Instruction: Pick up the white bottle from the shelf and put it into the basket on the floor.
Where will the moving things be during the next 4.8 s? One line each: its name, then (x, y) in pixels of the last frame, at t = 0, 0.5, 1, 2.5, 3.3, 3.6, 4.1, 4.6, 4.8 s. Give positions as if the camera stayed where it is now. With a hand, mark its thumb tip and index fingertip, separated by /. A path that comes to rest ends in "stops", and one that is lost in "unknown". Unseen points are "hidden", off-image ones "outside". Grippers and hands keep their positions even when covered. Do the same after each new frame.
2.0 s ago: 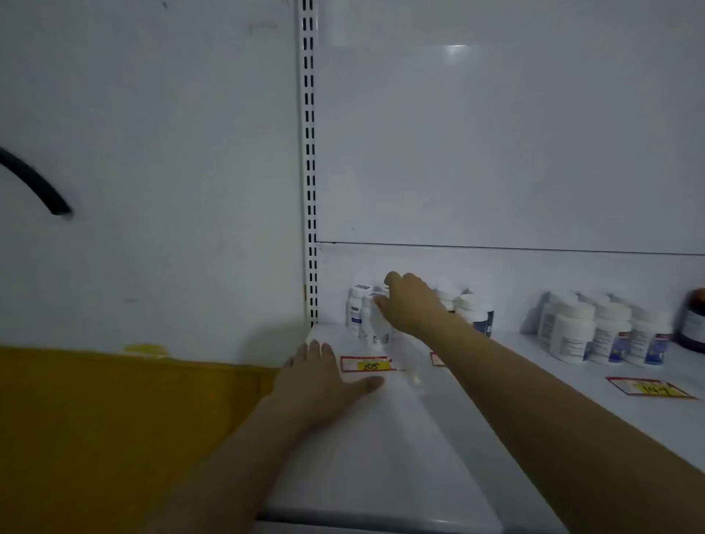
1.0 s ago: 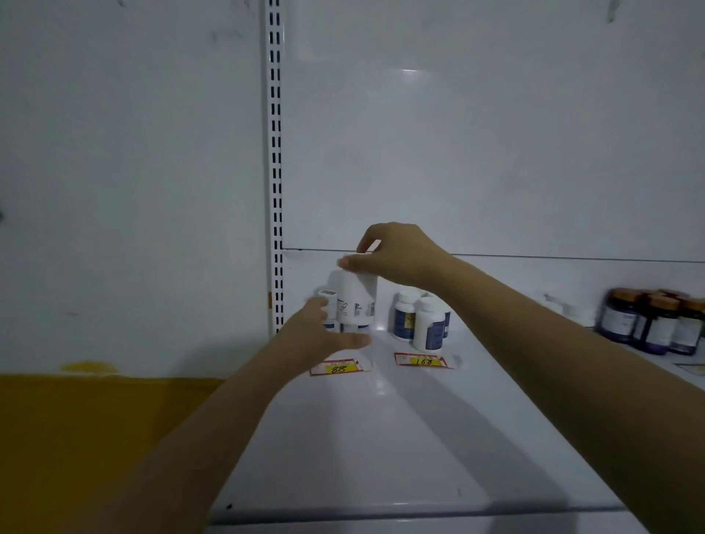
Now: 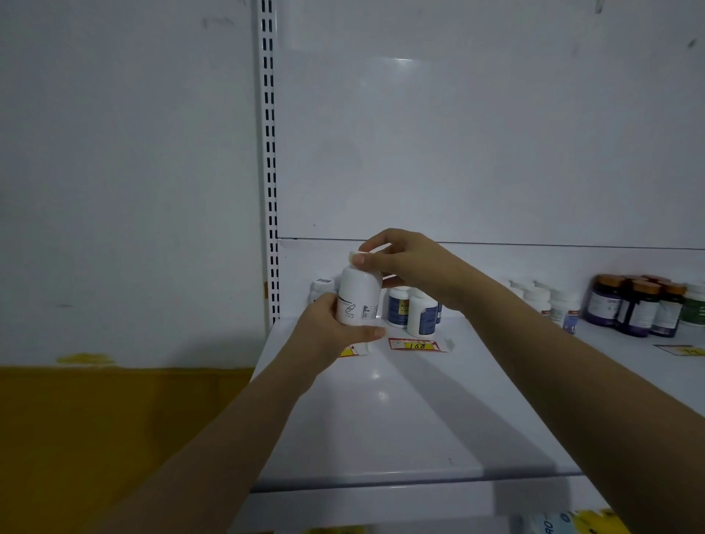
small white bottle with blue stripe: (359, 291) (383, 292) (384, 289) (318, 312) outside outside (77, 490) outside outside
left hand: (383, 325)/(360, 300) (396, 326)/(387, 307) (398, 324)/(387, 305) (275, 354)/(253, 336) outside outside outside outside outside
right hand: (352, 254)/(358, 251) (383, 259)/(372, 257) (383, 263)/(372, 260) (300, 291)/(308, 277) outside outside (71, 492)/(89, 475) outside outside

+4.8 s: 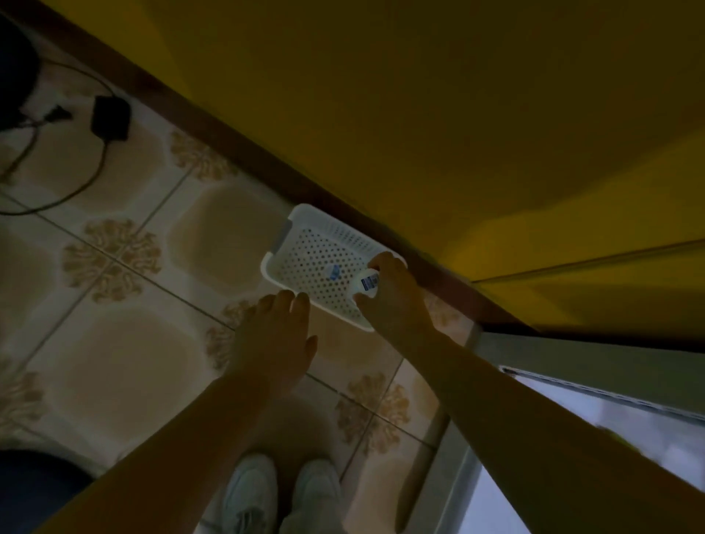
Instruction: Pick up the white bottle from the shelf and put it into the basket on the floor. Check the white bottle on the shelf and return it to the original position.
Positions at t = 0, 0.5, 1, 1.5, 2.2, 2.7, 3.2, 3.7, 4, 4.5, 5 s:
small white bottle with blue stripe: (366, 286) (353, 304) (362, 316) (362, 316) hidden hidden hidden hidden hidden hidden hidden
left hand: (321, 324)/(306, 279) (300, 328)/(296, 294) (292, 323)/(278, 276) unknown
right hand: (359, 293)/(369, 268) (342, 310)/(360, 289) (350, 280)/(375, 248) unknown

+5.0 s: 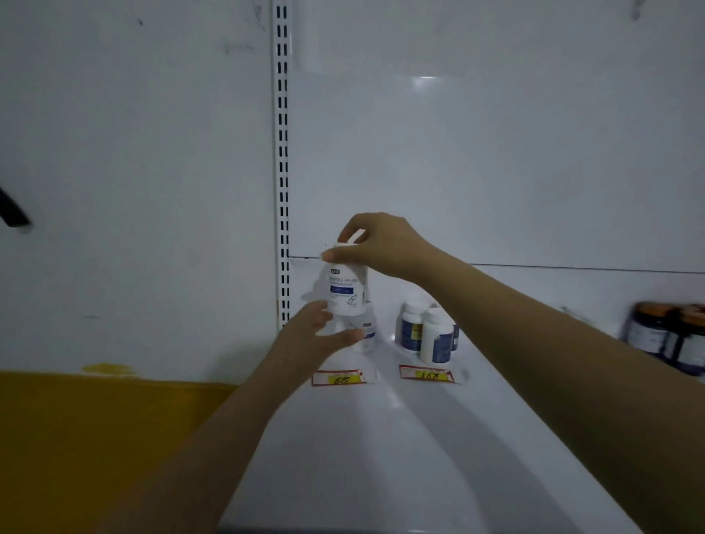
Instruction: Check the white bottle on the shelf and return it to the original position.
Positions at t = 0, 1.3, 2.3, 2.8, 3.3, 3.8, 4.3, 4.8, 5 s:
small white bottle with blue stripe: (348, 282) (375, 308) (378, 312) (376, 314) (372, 314) (380, 313) (382, 321) (362, 324) (370, 321)
left hand: (366, 329)/(345, 305) (402, 347)/(366, 324) (399, 341)/(375, 320) (397, 348)/(359, 318) (397, 353)/(360, 325) (397, 352)/(370, 327) (401, 359)/(388, 338) (374, 362)/(363, 313) (379, 365)/(371, 313)
right hand: (321, 251)/(339, 243) (375, 265)/(364, 264) (373, 273)/(378, 273) (364, 273)/(367, 267) (366, 270)/(365, 275) (377, 280)/(369, 283) (387, 293)/(374, 298) (368, 343)/(365, 297) (374, 333)/(374, 290)

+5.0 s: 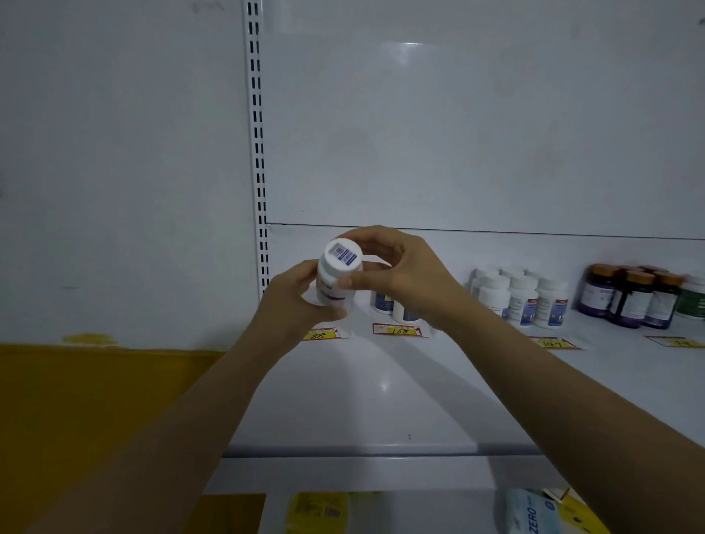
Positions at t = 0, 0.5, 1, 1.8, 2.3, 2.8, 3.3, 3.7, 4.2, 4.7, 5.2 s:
small white bottle with blue stripe: (338, 272) (363, 283) (348, 266) (306, 277) (312, 282) stops
small white bottle with blue stripe: hidden hidden hidden (331, 292) (331, 292) (331, 285) (356, 252) (366, 266) stops
left hand: (348, 313)/(341, 267) (366, 256)/(369, 300) (364, 302)/(352, 277) (322, 342)/(283, 321) (325, 348)/(283, 321) (324, 341)/(278, 311) (370, 283)/(359, 268) (379, 299)/(376, 286) (374, 300)/(374, 283) (376, 295)/(368, 275) (382, 302)/(369, 285)
right hand: (341, 281)/(341, 242) (357, 246)/(360, 274) (355, 238)/(345, 227) (305, 256)/(305, 248) (306, 268)/(313, 256) (337, 264)/(332, 255) (345, 223)/(350, 219) (370, 240)/(362, 238) stops

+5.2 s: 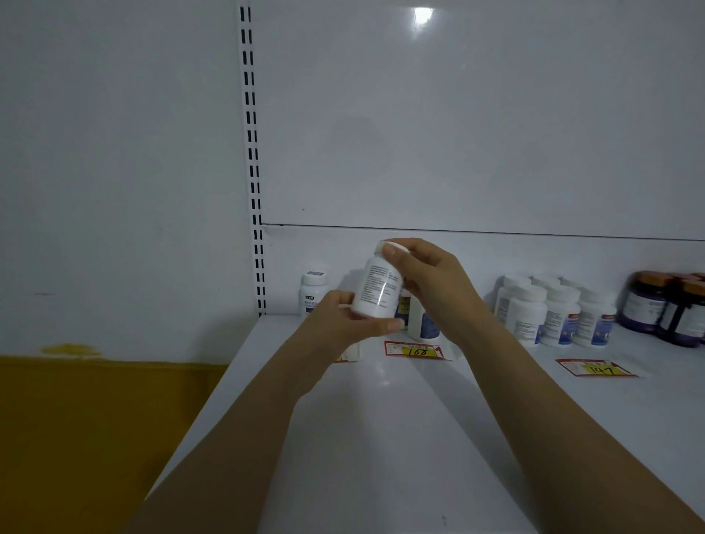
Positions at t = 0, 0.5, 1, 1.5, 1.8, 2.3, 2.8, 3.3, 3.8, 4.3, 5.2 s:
small white bottle with blue stripe: (380, 283) (378, 283) (377, 283) (384, 282) (371, 283) (359, 269) (384, 315) (372, 281) (367, 297) (344, 291) (342, 299)
left hand: (398, 322)/(381, 299) (400, 323)/(375, 292) (408, 323)/(384, 294) (400, 325)/(386, 297) (397, 324)/(379, 290) (369, 299)/(358, 247) (391, 294)/(393, 324) (392, 310)/(373, 292) (375, 350)/(334, 321) (346, 396)/(271, 342) (445, 382)/(374, 316)
right hand: (385, 247)/(377, 243) (393, 252)/(384, 245) (387, 251)/(377, 241) (392, 249)/(381, 238) (375, 258)/(365, 256) (354, 290)/(360, 242) (382, 272)/(377, 294) (384, 255)/(379, 239) (364, 272)/(369, 252) (330, 280)/(339, 260) (418, 262)/(422, 251)

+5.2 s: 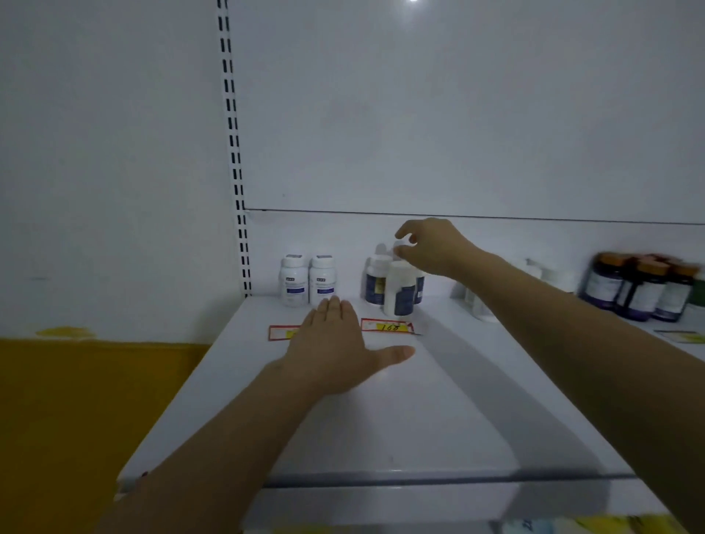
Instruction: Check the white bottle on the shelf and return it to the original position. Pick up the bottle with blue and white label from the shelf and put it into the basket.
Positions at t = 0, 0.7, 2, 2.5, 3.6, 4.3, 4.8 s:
white bottle with blue and yellow label: (400, 290) (434, 273) (477, 269) (475, 264) (531, 273) (532, 277) (512, 304)
left hand: (410, 351)/(351, 295) (438, 351)/(372, 304) (459, 302)/(441, 288) (459, 304)/(425, 276) (478, 293)/(456, 289) (435, 310)/(406, 295) (408, 322)/(385, 310)
right hand: (392, 244)/(397, 234) (399, 254)/(408, 241) (443, 237)/(428, 257) (440, 239)/(426, 231) (459, 234)/(448, 250) (454, 247)/(457, 238) (438, 277)/(435, 261)

